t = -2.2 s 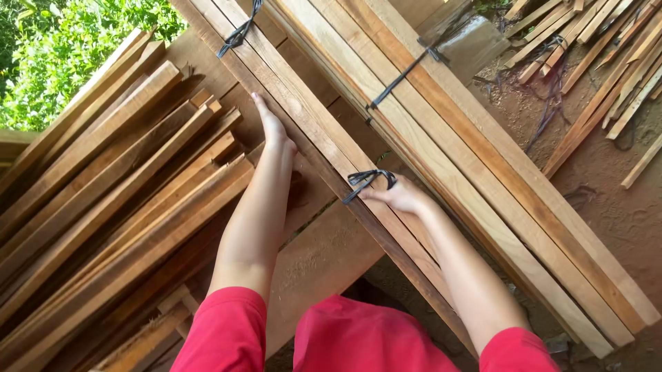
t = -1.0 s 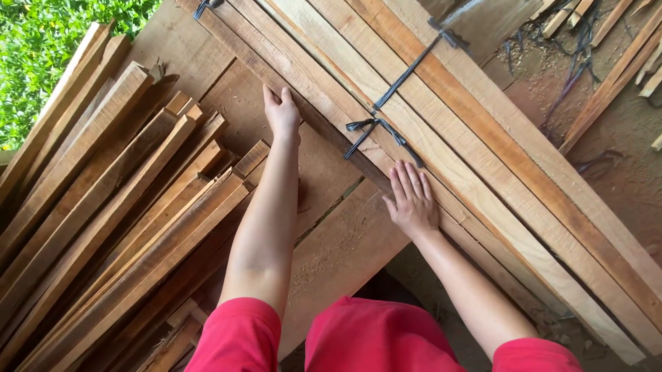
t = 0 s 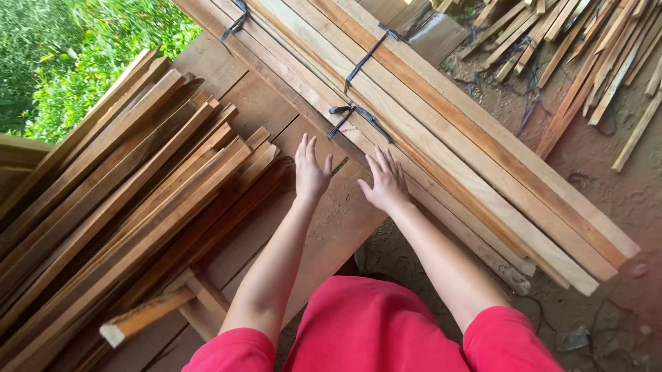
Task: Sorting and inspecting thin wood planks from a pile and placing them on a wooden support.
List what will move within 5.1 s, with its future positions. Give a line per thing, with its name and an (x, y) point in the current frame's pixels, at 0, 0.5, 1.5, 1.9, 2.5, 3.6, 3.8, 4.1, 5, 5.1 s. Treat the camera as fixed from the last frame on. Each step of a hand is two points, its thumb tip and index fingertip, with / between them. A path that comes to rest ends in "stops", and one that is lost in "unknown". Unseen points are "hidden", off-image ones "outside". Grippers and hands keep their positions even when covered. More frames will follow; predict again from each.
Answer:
left hand: (331, 157)/(315, 138) (278, 212)/(252, 193) outside outside outside outside outside (5, 336)/outside (12, 331)/(0, 327) (9, 332)/outside
right hand: (359, 182)/(367, 155) (310, 237)/(315, 204) (64, 365)/(79, 345) (76, 341)/(87, 317) (80, 327)/(91, 311) (55, 351)/(64, 325) (35, 322)/(43, 301) (41, 282)/(40, 262) (72, 278)/(68, 260) (66, 280)/(59, 262)

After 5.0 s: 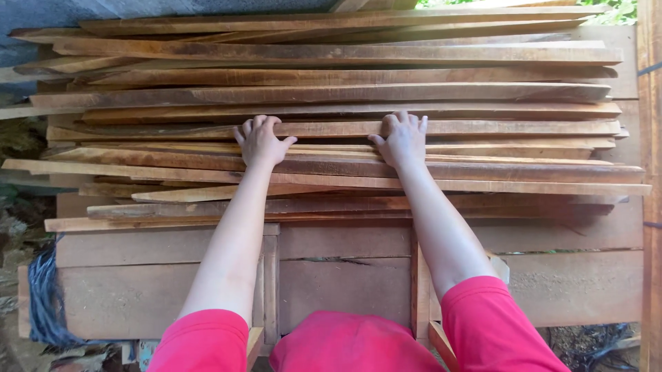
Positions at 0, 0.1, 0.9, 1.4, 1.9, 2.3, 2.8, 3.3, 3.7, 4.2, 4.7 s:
thin pale plank with a bark edge: (333, 129) (335, 131) (321, 271) (348, 301) (336, 286) (336, 266) (340, 261) (343, 302) (347, 326) stops
left hand: (293, 141)/(279, 126) (287, 138)/(278, 127) (281, 293)/(257, 269) (318, 314)/(320, 287) (318, 298)/(321, 274) (318, 278)/(321, 261) (317, 271)/(319, 252) (323, 307)/(321, 286) (323, 330)/(322, 310) (322, 328)/(320, 309) (327, 339)/(319, 327)
right hand: (373, 142)/(385, 125) (374, 141)/(386, 123) (371, 295)/(382, 260) (361, 326)/(368, 298) (358, 307)/(361, 280) (353, 284)/(355, 260) (348, 274)/(355, 257) (347, 309)/(357, 299) (349, 333)/(357, 318) (354, 335)/(361, 318) (356, 342)/(371, 327)

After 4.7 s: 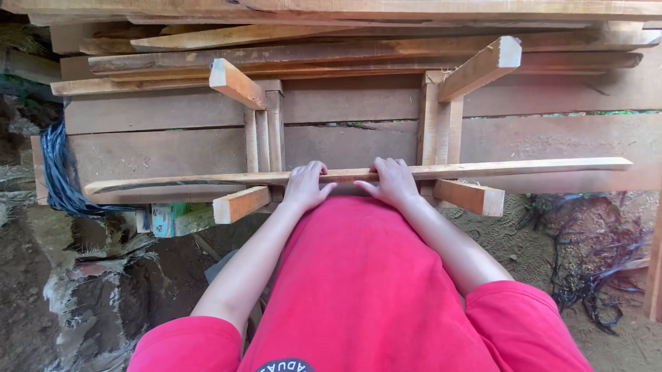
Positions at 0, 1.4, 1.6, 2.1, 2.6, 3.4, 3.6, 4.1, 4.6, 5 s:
long straight light-brown plank: (350, 7) (350, 7) (350, 7) (350, 7) outside (342, 74) (347, 93) (346, 99) (350, 109) (350, 113)
left hand: (332, 187)/(323, 175) (330, 179)/(321, 174) (327, 172)/(322, 176) (333, 154)/(330, 153) (286, 25)/outside (331, 82)/(320, 74) (331, 102)/(327, 93) (329, 113)/(333, 93) (328, 123)/(333, 106) (343, 140)/(334, 111)
right hand: (360, 186)/(375, 171) (360, 184)/(380, 177) (362, 177)/(381, 178) (364, 128)/(373, 126) (378, 22)/outside (364, 81)/(398, 86) (366, 105)/(390, 93) (368, 114)/(371, 98) (362, 122)/(364, 107) (343, 107)/(356, 117)

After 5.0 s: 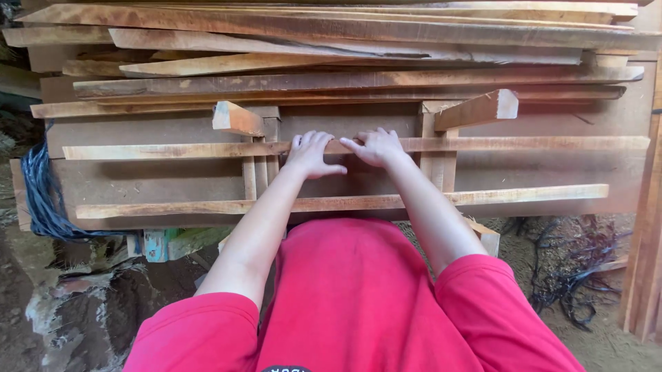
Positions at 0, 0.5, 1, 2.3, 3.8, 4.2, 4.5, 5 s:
long straight light-brown plank: (352, 146) (355, 184) (358, 190) (360, 193) stops
thin plank with dark and orange faces: (357, 80) (357, 80) (357, 80) (357, 80) (357, 80) (347, 88) (349, 82) (350, 100)
left hand: (343, 169)/(333, 138) (339, 209)/(334, 173) (337, 206)/(332, 182) (337, 207)/(326, 190) (330, 96)/(323, 74) (309, 100)/(308, 80) (310, 93)/(309, 66) (286, 115)/(291, 84)
right hand: (344, 138)/(356, 144) (345, 181)/(355, 179) (346, 194)/(356, 186) (343, 201)/(362, 193) (361, 104)/(379, 76) (372, 101)/(380, 73) (380, 97)/(392, 72) (388, 113)/(402, 82)

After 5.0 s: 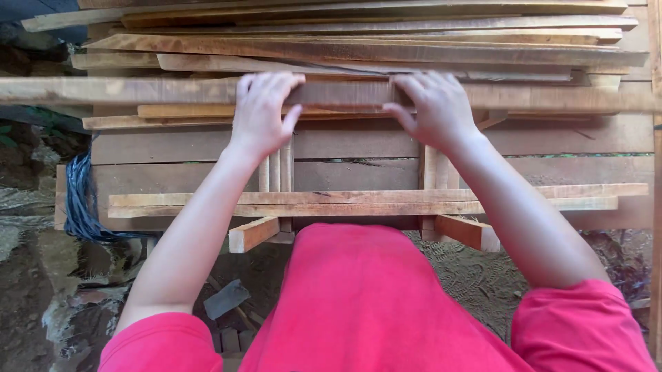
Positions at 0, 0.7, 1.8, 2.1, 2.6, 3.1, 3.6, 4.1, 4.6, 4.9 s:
thin plank with dark and orange faces: (352, 94) (366, 143) (372, 168) (375, 183) (375, 182) (385, 163) (384, 170) (380, 182) stops
left hand: (297, 106)/(301, 79) (309, 153)/(310, 139) (339, 183)/(323, 162) (341, 203)/(324, 173) (345, 220)/(343, 199) (340, 218)/(341, 199) stops
right hand: (384, 105)/(397, 78) (378, 154)/(379, 134) (368, 161)/(370, 162) (369, 179)/(369, 176) (359, 186)/(370, 178) (367, 176)/(373, 160) (352, 167)/(361, 171) (348, 188)/(365, 183) stops

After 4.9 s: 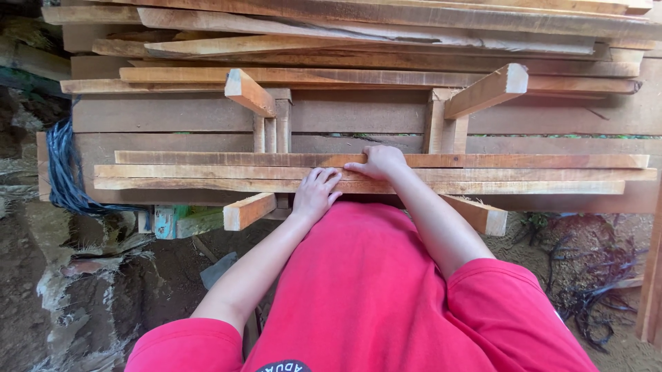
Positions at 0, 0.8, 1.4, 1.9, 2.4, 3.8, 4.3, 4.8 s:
thin plank with dark and orange faces: (380, 160) (378, 161) (373, 169) (373, 189) (368, 188) (368, 190) stops
left hand: (339, 195)/(340, 176) (339, 196)/(339, 175) (335, 179)/(334, 159) (332, 195)/(332, 178) (328, 196)/(332, 177) (330, 198)/(333, 182) (333, 199)/(333, 183) (338, 199)/(335, 183)
right hand: (346, 166)/(366, 160) (348, 165)/(365, 160) (365, 180)/(368, 164) (366, 200)/(363, 180) (370, 198)/(373, 179) (372, 202)/(367, 182) (349, 170)/(360, 172) (346, 173)/(362, 178)

